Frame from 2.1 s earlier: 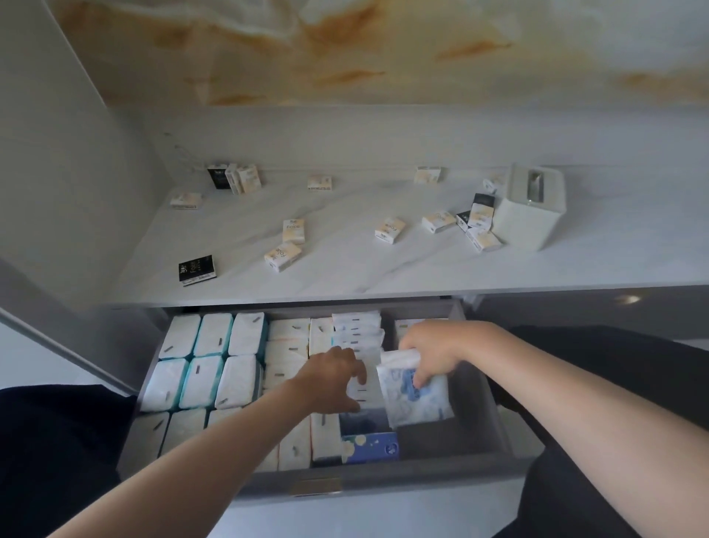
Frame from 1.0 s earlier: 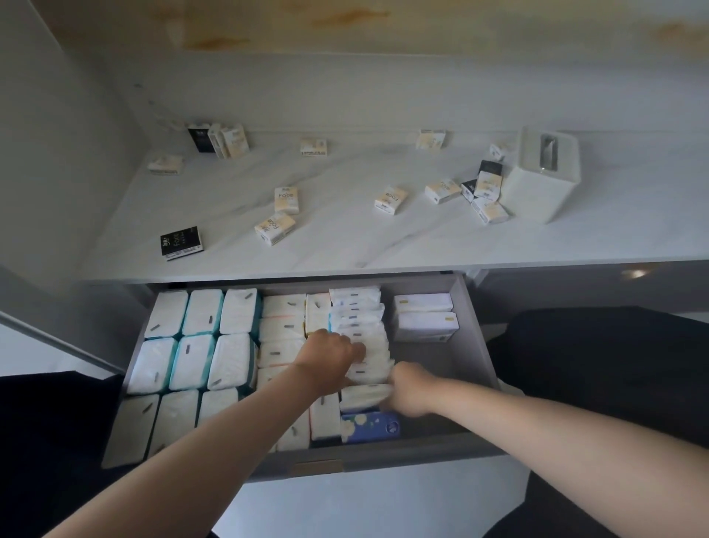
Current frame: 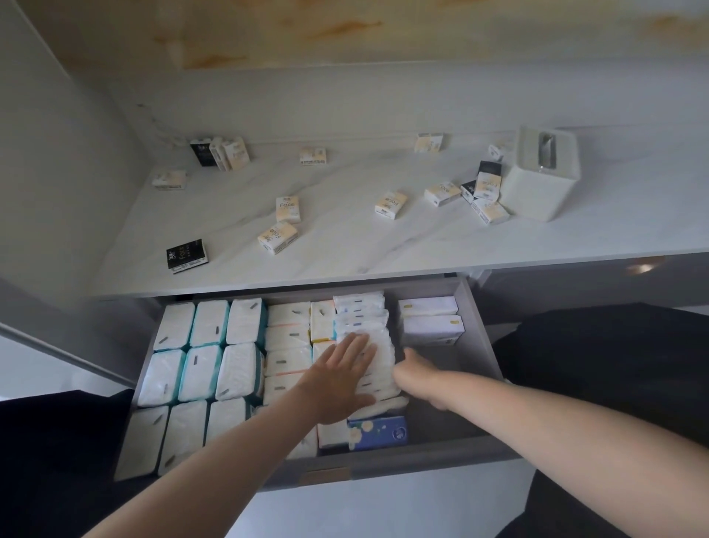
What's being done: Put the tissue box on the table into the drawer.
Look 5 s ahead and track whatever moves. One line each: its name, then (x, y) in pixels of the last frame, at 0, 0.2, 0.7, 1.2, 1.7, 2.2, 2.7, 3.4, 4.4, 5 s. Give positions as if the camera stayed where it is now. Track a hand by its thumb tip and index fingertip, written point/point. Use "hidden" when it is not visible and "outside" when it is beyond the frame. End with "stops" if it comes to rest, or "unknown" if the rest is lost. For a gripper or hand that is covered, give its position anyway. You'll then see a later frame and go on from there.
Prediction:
cream pocket tissue pack: (278, 236) (278, 236) (278, 236) (283, 233) (278, 247) (288, 257) (289, 274) (288, 330) (280, 314) (280, 314)
cream pocket tissue pack: (287, 207) (287, 207) (287, 207) (287, 207) (285, 206) (308, 239) (326, 279) (311, 318) (304, 311) (304, 311)
left hand: (375, 392)/(374, 342) (374, 378)/(374, 341) (356, 354)/(359, 326) (277, 250)/(286, 232) (273, 261)/(278, 239) (284, 285)/(278, 246) (291, 288)/(272, 280) (289, 343)/(290, 317) (313, 272)/(313, 256) (392, 221)/(394, 188)
right hand: (397, 371)/(397, 353) (378, 369)/(384, 325) (382, 357)/(373, 317) (319, 253)/(307, 240) (305, 239)/(284, 200) (317, 250)/(306, 234) (327, 295)/(329, 268) (322, 326)/(311, 316) (348, 265)/(335, 263) (464, 234)/(466, 213)

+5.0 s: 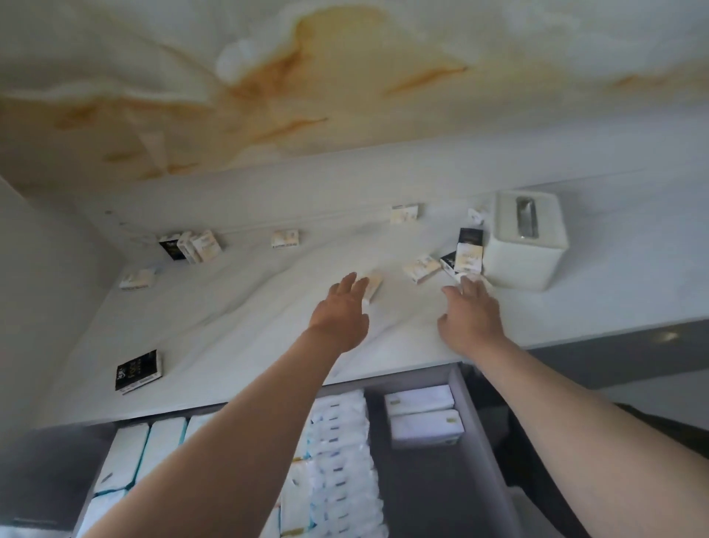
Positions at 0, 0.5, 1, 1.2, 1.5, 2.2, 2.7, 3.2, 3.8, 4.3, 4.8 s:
cream pocket tissue pack: (371, 285) (361, 306) (327, 336) (287, 367) (237, 438) (256, 488) (240, 477) stops
cream pocket tissue pack: (479, 282) (408, 300) (369, 332) (328, 360) (263, 436) (283, 473) (270, 467) stops
cream pocket tissue pack: (422, 267) (422, 267) (422, 267) (422, 267) (422, 267) (422, 267) (422, 267) (422, 267) (422, 267) (422, 274) (375, 315)
cream pocket tissue pack: (469, 257) (469, 257) (469, 257) (469, 257) (469, 257) (469, 257) (469, 257) (469, 257) (461, 248) (442, 275) (404, 303)
left hand: (363, 311)/(364, 274) (354, 321)/(361, 297) (336, 357)/(324, 313) (293, 392)/(285, 341) (240, 466)/(236, 443) (243, 527)/(261, 459) (239, 495)/(239, 442) (253, 457)/(254, 425) (405, 284)/(404, 261) (421, 285)/(422, 265) (381, 328)/(372, 299)
right hand: (447, 317)/(448, 291) (424, 332)/(408, 296) (373, 349)/(367, 323) (331, 383)/(324, 340) (262, 462)/(255, 424) (284, 496)/(277, 476) (272, 487)/(263, 454) (270, 446)/(268, 425) (459, 273)/(442, 254) (444, 282)/(438, 244) (413, 316)/(391, 277)

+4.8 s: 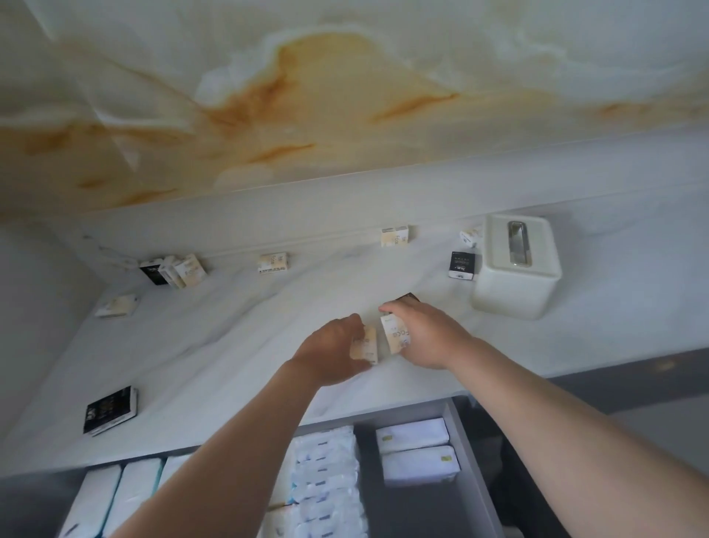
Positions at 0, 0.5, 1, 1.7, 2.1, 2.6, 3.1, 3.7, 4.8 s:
cream pocket tissue pack: (364, 345) (244, 441) outside outside outside outside outside hidden hidden
cream pocket tissue pack: (394, 332) (289, 407) outside outside outside outside outside hidden hidden
cream pocket tissue pack: (116, 305) (116, 305) (116, 305) (116, 305) (116, 305) (116, 305) (116, 305) (116, 305) (184, 298)
left hand: (370, 360)/(362, 329) (253, 468)/(244, 411) outside outside outside outside (211, 518)/(215, 481) (191, 314)/(188, 294) (173, 279)/(168, 269)
right hand: (404, 347)/(381, 306) (287, 436)/(278, 391) outside outside outside outside/(241, 524) (223, 524)/(232, 476) (263, 314)/(256, 294) (180, 280)/(176, 258)

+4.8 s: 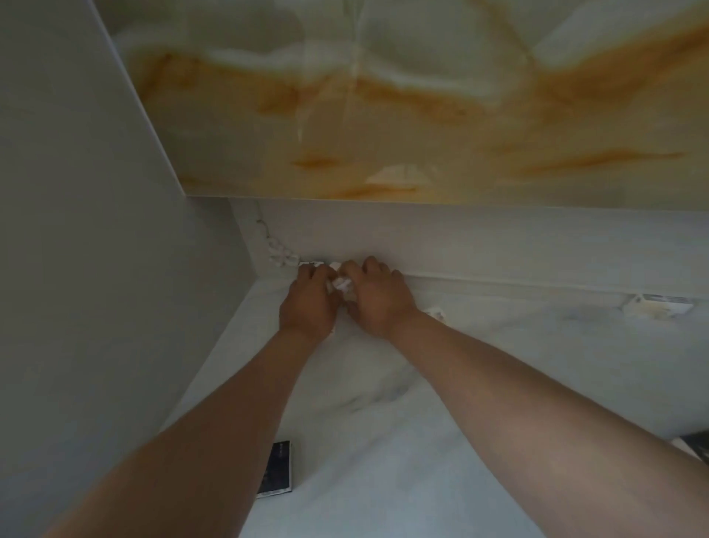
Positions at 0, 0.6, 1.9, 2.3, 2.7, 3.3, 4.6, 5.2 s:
cream pocket tissue pack: (330, 311) (416, 344) (375, 398) stops
cream pocket tissue pack: (335, 284) (434, 346) hidden hidden hidden (369, 385) stops
cream pocket tissue pack: (346, 285) (455, 350) hidden hidden hidden hidden (442, 439) (442, 439)
cream pocket tissue pack: (434, 315) (434, 315) (434, 315) (434, 315) (434, 315) (401, 318) (400, 386) outside
cream pocket tissue pack: outside outside (691, 335) (616, 344) (506, 367) (440, 397) (452, 391) outside
left hand: (340, 293)/(334, 279) (427, 362)/(438, 344) (684, 336)/(703, 300) (638, 362)/(612, 338) (507, 383)/(499, 342) (408, 347)/(396, 312) (415, 418)/(395, 346) outside
right hand: (348, 298)/(346, 267) (476, 367)/(440, 336) outside (630, 362)/(607, 324) (531, 396)/(526, 350) (439, 430)/(431, 366) (466, 409)/(456, 387) outside

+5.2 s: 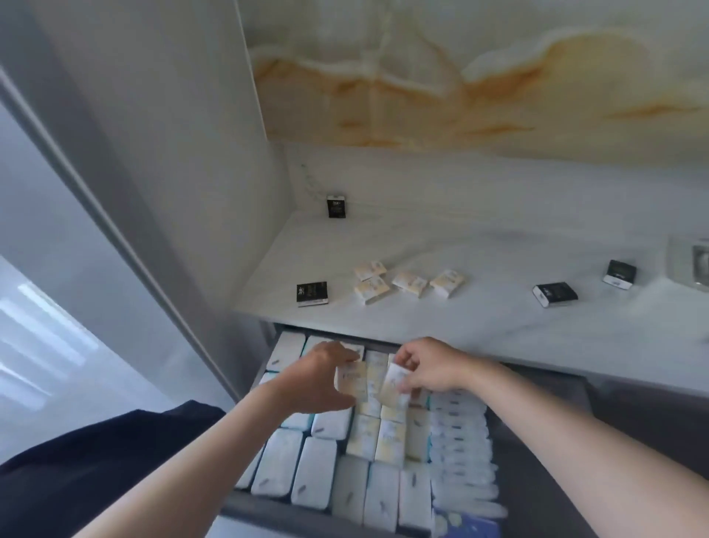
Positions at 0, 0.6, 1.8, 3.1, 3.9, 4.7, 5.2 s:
cream pocket tissue pack: (372, 289) (372, 289) (372, 289) (370, 308) (365, 405) (349, 495) (345, 495)
cream pocket tissue pack: (410, 283) (410, 283) (410, 283) (404, 290) (400, 420) (384, 498) (379, 499)
cream pocket tissue pack: (351, 379) (357, 491) (348, 495) (348, 495) (348, 495) hidden hidden
cream pocket tissue pack: (395, 384) (386, 501) (381, 502) (381, 502) (381, 502) hidden hidden
left hand: (355, 396)/(358, 350) (354, 520)/(378, 461) (367, 431)/(373, 382) (372, 322)/(374, 296) (370, 430)/(375, 381) (363, 498)/(367, 465) (365, 491)/(371, 462)
right hand: (399, 387)/(395, 368) (389, 493)/(391, 477) (385, 455)/(390, 387) (419, 312)/(407, 288) (417, 425)/(387, 405) (391, 499)/(381, 470) (396, 508)/(377, 473)

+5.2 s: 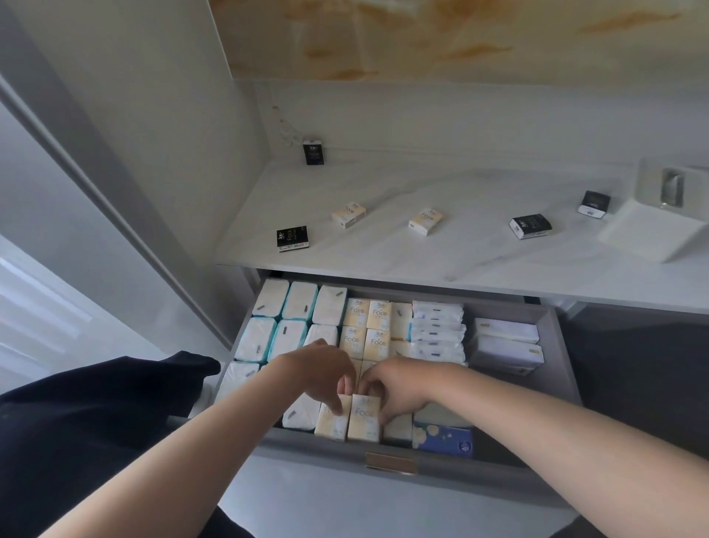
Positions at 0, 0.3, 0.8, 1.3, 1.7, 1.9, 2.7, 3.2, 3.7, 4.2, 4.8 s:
black pocket tissue pack: (292, 238) (292, 238) (292, 238) (292, 238) (292, 238) (292, 238) (292, 238) (295, 234) (423, 233) (444, 236) (434, 246)
black pocket tissue pack: (531, 226) (531, 226) (531, 226) (531, 226) (531, 226) (531, 226) (531, 226) (531, 226) (526, 220) (492, 235) (476, 246)
cream pocket tissue pack: (349, 214) (349, 214) (355, 210) (361, 247) (357, 286) (341, 341) (349, 345) (352, 338) hidden hidden hidden
cream pocket tissue pack: (425, 220) (425, 220) (422, 218) (398, 241) (382, 291) (374, 347) stops
left hand: (349, 409)/(355, 386) (368, 293)/(371, 292) (360, 236)/(352, 206) (365, 244)/(358, 217) (361, 288)/(364, 274) (350, 337)/(344, 324) (351, 348)/(352, 329) (299, 258)/(302, 225) (429, 241)/(419, 220) (449, 244)/(443, 223) (419, 241)/(441, 215)
right hand: (377, 420)/(360, 394) (387, 295)/(375, 292) (423, 248)/(413, 222) (399, 251)/(396, 243) (383, 308)/(374, 268) (377, 365)/(365, 327) (373, 350)/(367, 332) (416, 258)/(408, 253) (511, 242)/(521, 218) (510, 250)/(493, 231) (479, 263)/(480, 223)

